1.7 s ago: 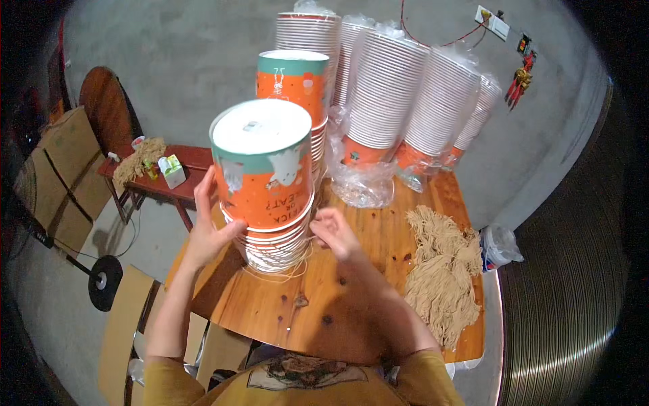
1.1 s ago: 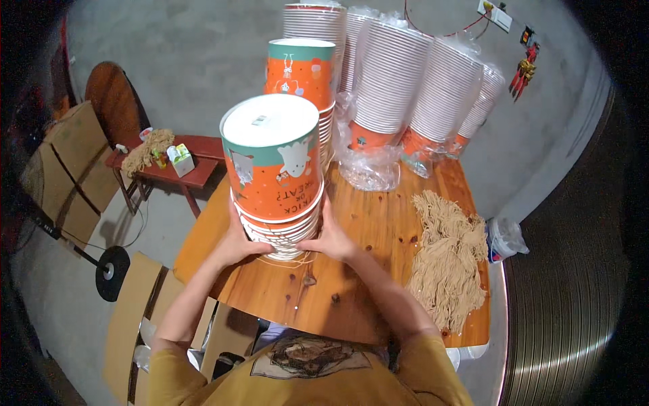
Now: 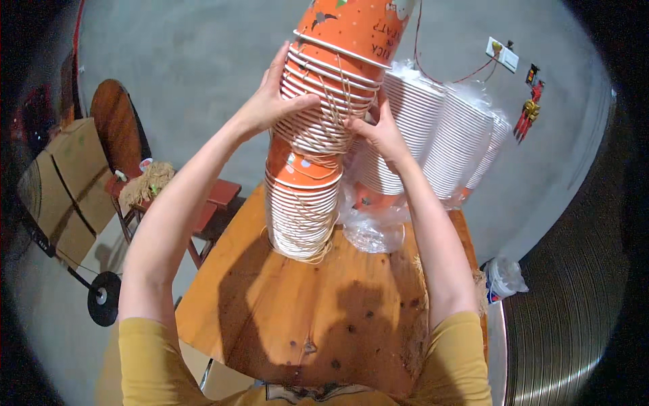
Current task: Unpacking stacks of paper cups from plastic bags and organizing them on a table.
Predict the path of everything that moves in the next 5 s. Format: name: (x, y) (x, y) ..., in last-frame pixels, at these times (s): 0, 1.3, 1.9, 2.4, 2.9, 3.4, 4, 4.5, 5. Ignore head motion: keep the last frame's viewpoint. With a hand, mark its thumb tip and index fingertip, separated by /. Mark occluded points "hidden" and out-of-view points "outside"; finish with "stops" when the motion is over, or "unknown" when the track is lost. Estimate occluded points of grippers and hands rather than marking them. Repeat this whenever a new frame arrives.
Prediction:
short stack of orange paper cups with twine handles: (335, 71) (318, 106) (310, 141) (314, 145) stops
tall stack of orange paper cups with twine handles: (302, 203) (302, 203) (314, 253) (302, 253) stops
clear plastic bag: (372, 225) (372, 225) (372, 225) (392, 223) (424, 250) (459, 151) (406, 167) (376, 207) (400, 61)
left hand: (316, 99)/(283, 46) (312, 93)/(268, 57) (283, 184)/(263, 132) (420, 298)/(425, 279) (430, 262)/(430, 251) (469, 41)/(468, 33) (288, 20)/(301, 19) (242, 73)/(244, 66) outside
right hand: (347, 120)/(371, 80) (406, 132)/(385, 114) (402, 193)/(399, 167) (412, 243)/(415, 242) (461, 250)/(466, 229) (517, 126)/(503, 131) (386, 49)/(379, 58) (372, 64)/(361, 70) (462, 20)/(453, 31)

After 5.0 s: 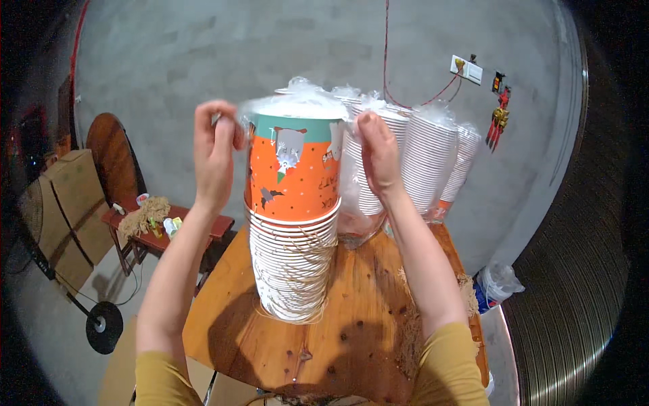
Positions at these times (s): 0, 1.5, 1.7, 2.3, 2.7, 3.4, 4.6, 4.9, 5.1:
short stack of orange paper cups with twine handles: (294, 191) (294, 191) (289, 192) (284, 194) (284, 196) (348, 279) (371, 369) stops
tall stack of orange paper cups with twine handles: (292, 274) (292, 274) (294, 275) (290, 275) (290, 278) (334, 325) (336, 316) stops
clear plastic bag: (340, 137) (316, 198) (310, 199) (285, 192) (299, 206) (336, 312) (358, 358) (366, 382) (362, 392)
left hand: (230, 118)/(232, 112) (251, 290)/(253, 281) (245, 219)/(252, 203) (240, 267)/(243, 261) (250, 274)/(262, 261) (316, 317)/(333, 319) outside/(350, 402) outside outside
right hand: (364, 119)/(359, 128) (342, 273)/(344, 263) (336, 216)/(339, 193) (333, 256)/(331, 252) (328, 269)/(322, 263) (376, 314)/(350, 319) outside/(393, 405) outside outside

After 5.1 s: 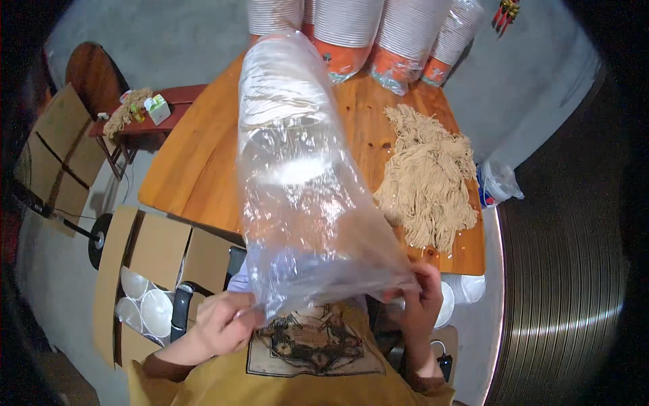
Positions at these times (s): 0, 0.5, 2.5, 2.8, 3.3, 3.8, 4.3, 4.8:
clear plastic bag: (304, 193) (334, 220) (302, 183) (302, 165) (298, 145) (265, 123) (250, 111) (254, 98)
left hand: (252, 316)/(256, 314) outside/(389, 396) (337, 254)/(339, 250) (331, 276)/(319, 247) (326, 190)/(346, 200) (282, 207)/(287, 210) (240, 198)/(252, 195) (243, 180)/(248, 174)
right hand: (408, 276)/(409, 267) (388, 377)/(389, 365) (405, 291)/(396, 266) (309, 234)/(301, 236) (311, 258)/(301, 281) (158, 225)/(169, 217) (163, 238)/(173, 238) (147, 202)/(156, 196)

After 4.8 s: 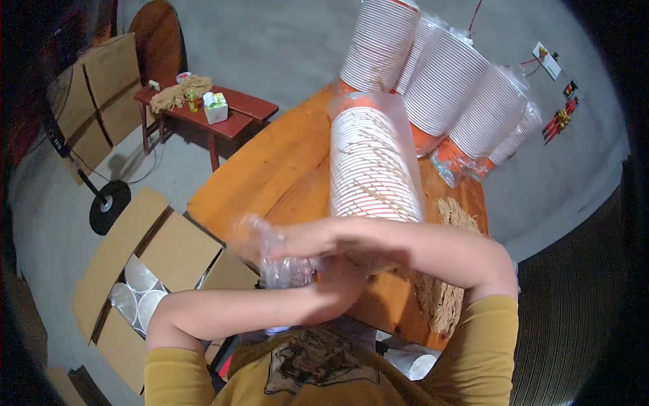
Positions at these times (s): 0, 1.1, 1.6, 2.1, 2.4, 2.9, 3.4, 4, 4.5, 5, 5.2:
clear plastic bag: (375, 188) (407, 243) (405, 250) (403, 247) (407, 244) (397, 250) (414, 246) (426, 251) (406, 250) (401, 247) (397, 246)
left hand: (358, 265)/(358, 258) (396, 309)/(404, 295) (393, 306)/(399, 293) (413, 312)/(421, 301) (430, 298)/(421, 301) (416, 295)/(413, 302) (454, 304)/(438, 303) (446, 295)/(457, 300) (419, 289)/(438, 290) (421, 300)/(431, 296) (431, 314)/(429, 298)
right hand: (263, 264)/(264, 255) (472, 253)/(464, 248) (484, 261)/(481, 268) (468, 263)/(464, 273) (474, 265)/(467, 278) (477, 294)/(464, 312) (443, 320)/(433, 331) (458, 332)/(451, 330) (444, 305)/(448, 304) (432, 297)/(436, 295) (426, 293)/(429, 291)

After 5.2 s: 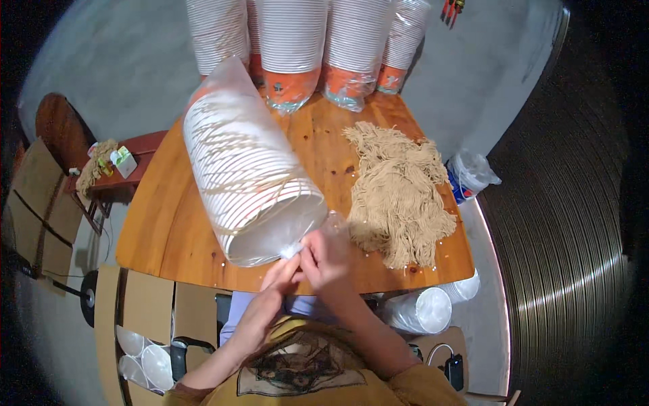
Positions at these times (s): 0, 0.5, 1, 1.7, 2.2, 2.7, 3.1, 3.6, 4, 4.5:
short stack of orange paper cups with twine handles: (228, 117) (228, 117) (228, 117) (230, 132) (235, 163) (215, 27) outside (365, 48) (447, 34) (436, 57)
tall stack of orange paper cups with twine handles: (259, 185) (259, 185) (259, 185) (157, 95) outside outside outside outside outside (445, 31)
clear plastic bag: (264, 201) (240, 210) (227, 207) hidden hidden hidden outside outside (443, 11) (440, 42)
left hand: (275, 289)/(296, 258) (274, 294)/(274, 283) (251, 335)/(252, 334) unknown
right hand: (303, 250)/(306, 246) (270, 255)/(258, 245) (242, 309)/(218, 287) unknown

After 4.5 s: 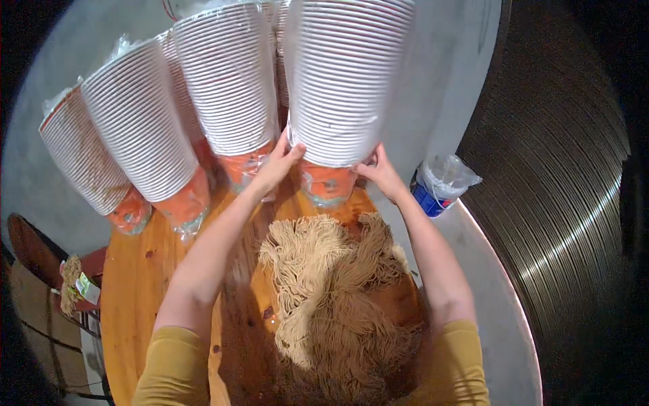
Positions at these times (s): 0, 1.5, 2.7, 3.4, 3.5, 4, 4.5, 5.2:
short stack of orange paper cups with twine handles: (335, 142) (302, 134) (308, 127) (310, 126) (309, 125) (305, 134) stops
tall stack of orange paper cups with twine handles: (348, 56) (294, 50) (306, 47) (312, 44) (312, 43) (312, 49) stops
clear plastic bag: (343, 86) (300, 74) (295, 55) (282, 48) (275, 44) (322, 81) stops
bagged stack of orange paper cups: (231, 91) (115, 167) hidden hidden hidden hidden hidden (141, 393)
right hand: (354, 164)/(365, 138) (318, 152)/(341, 134) (277, 148)/(264, 125) (282, 183)/(262, 146) (280, 195)/(261, 155) unknown

